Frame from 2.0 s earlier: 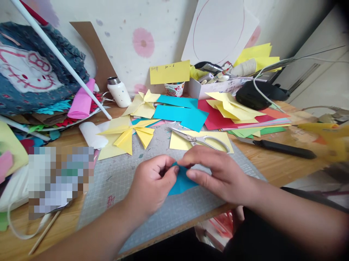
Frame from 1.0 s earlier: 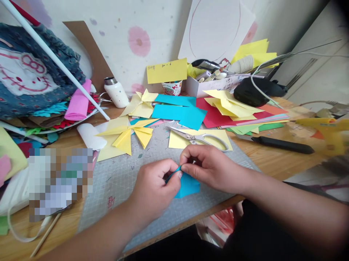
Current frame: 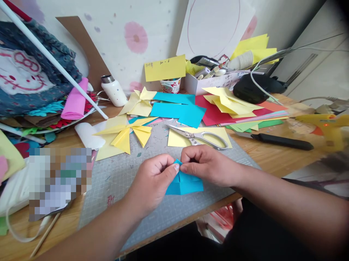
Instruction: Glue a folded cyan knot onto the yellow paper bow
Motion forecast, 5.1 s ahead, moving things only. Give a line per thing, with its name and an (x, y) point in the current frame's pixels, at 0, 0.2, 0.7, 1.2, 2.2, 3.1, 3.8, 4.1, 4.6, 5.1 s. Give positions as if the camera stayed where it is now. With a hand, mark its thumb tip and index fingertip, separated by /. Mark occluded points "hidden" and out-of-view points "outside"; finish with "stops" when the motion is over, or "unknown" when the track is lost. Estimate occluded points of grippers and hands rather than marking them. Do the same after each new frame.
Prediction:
small folded cyan paper: (182, 181) (179, 178) (180, 180) (177, 176) (176, 168) (182, 172) (181, 178) (184, 180) (188, 182) (190, 184)
left hand: (178, 163)/(170, 177) (176, 161)/(168, 175) (178, 160)/(173, 173) (172, 156)/(162, 172) (179, 156)/(180, 165) (180, 165)/(173, 176) (183, 167)/(173, 180) (184, 167)/(177, 177) (186, 171)/(173, 182) (189, 175)/(177, 187)
right hand: (178, 168)/(190, 171) (177, 170)/(188, 171) (179, 168)/(189, 171) (181, 171)/(190, 174) (181, 169)/(175, 157) (180, 158)/(185, 165) (183, 162)/(196, 170) (189, 166)/(202, 172) (198, 178)/(206, 182) (207, 182)/(201, 180)

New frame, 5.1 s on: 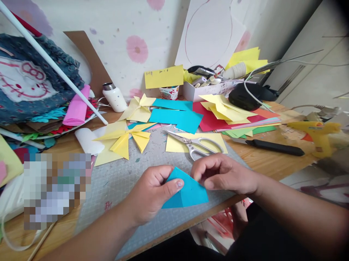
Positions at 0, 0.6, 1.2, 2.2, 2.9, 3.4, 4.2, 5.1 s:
small folded cyan paper: (185, 190) (186, 189) (181, 187) (174, 181) (184, 177) (184, 172) (177, 162) (180, 175)
left hand: (185, 181)/(174, 192) (184, 183)/(173, 193) (182, 176)/(179, 184) (179, 168)/(173, 179) (177, 167)/(174, 174) (176, 168)/(173, 177) (177, 165)/(176, 160) (180, 173)/(176, 165)
right hand: (201, 188)/(196, 186) (178, 173)/(185, 176) (185, 171)/(193, 181) (177, 176)/(180, 173) (185, 168)/(191, 170) (190, 158)/(194, 163) (190, 176)/(184, 180) (185, 187)/(184, 180)

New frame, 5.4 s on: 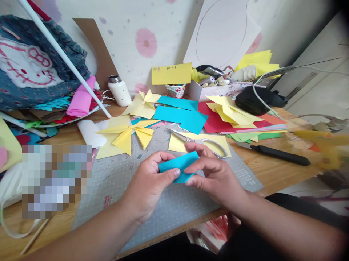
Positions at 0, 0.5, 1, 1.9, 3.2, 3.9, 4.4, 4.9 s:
small folded cyan paper: (181, 166) (178, 162) (178, 162) (192, 183) (187, 183) stops
left hand: (181, 168)/(174, 164) (180, 165)/(179, 164) (178, 162)/(180, 162) (188, 199)/(182, 198) (182, 185)/(173, 195) (182, 186)/(175, 194) (182, 187)/(180, 188) (180, 190)/(182, 183)
right hand: (184, 183)/(187, 175) (182, 165)/(189, 166) (180, 159)/(190, 165) (197, 186)/(195, 192) (199, 177)/(189, 180) (198, 181)/(191, 182) (200, 197)/(190, 191) (207, 195)/(194, 187)

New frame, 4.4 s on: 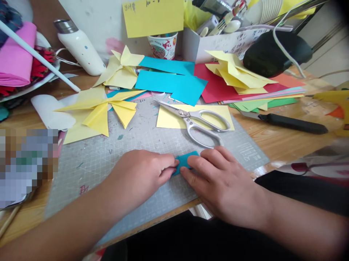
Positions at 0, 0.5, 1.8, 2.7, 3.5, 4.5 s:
small folded cyan paper: (182, 162) (182, 163) (170, 152) (173, 157) (176, 169) (170, 168)
left hand: (173, 168)/(172, 169) (171, 172)/(174, 164) (171, 155)/(171, 161) (165, 153)/(166, 153) (174, 161)/(175, 166) (169, 159)/(163, 166)
right hand: (194, 180)/(183, 172) (203, 176)/(188, 167) (190, 150)/(185, 155) (187, 153)/(183, 157) (180, 155)/(186, 162) (175, 163)/(177, 164)

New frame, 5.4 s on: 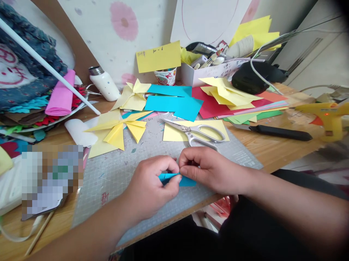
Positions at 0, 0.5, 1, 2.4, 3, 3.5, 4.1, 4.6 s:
small folded cyan paper: (181, 179) (181, 174) (180, 166) (180, 170) (182, 171) (183, 172) (183, 174) (185, 183)
left hand: (176, 176)/(175, 182) (177, 168)/(174, 173) (176, 162)/(180, 167) (177, 163)/(177, 174) (179, 169)/(176, 179) (179, 168)/(177, 176) (178, 168)/(171, 179) (179, 180)/(169, 189)
right hand: (180, 171)/(184, 175) (179, 165)/(185, 168) (185, 164)/(179, 160) (176, 169)/(182, 166) (177, 167)/(186, 167) (180, 169)/(184, 167) (181, 166)/(186, 169) (184, 178)/(187, 175)

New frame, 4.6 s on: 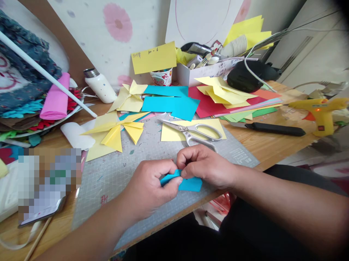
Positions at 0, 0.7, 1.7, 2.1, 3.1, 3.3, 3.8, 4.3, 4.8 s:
small folded cyan paper: (183, 182) (181, 174) (179, 175) (180, 174) (173, 176) (171, 180) (172, 177) (178, 180) (176, 171)
left hand: (177, 179)/(168, 188) (178, 166)/(179, 169) (174, 169)/(172, 176) (176, 169)/(175, 168) (173, 164)/(173, 174) (173, 165)/(172, 171) (174, 165)/(177, 173) (177, 167)/(170, 180) (169, 158)/(170, 165)
right hand: (182, 177)/(185, 174) (183, 170)/(184, 168) (178, 169)/(182, 171) (184, 167)/(187, 168) (184, 162)/(179, 166) (187, 165)/(174, 171) (184, 155)/(181, 160) (182, 166)/(184, 170) (177, 163)/(180, 162)

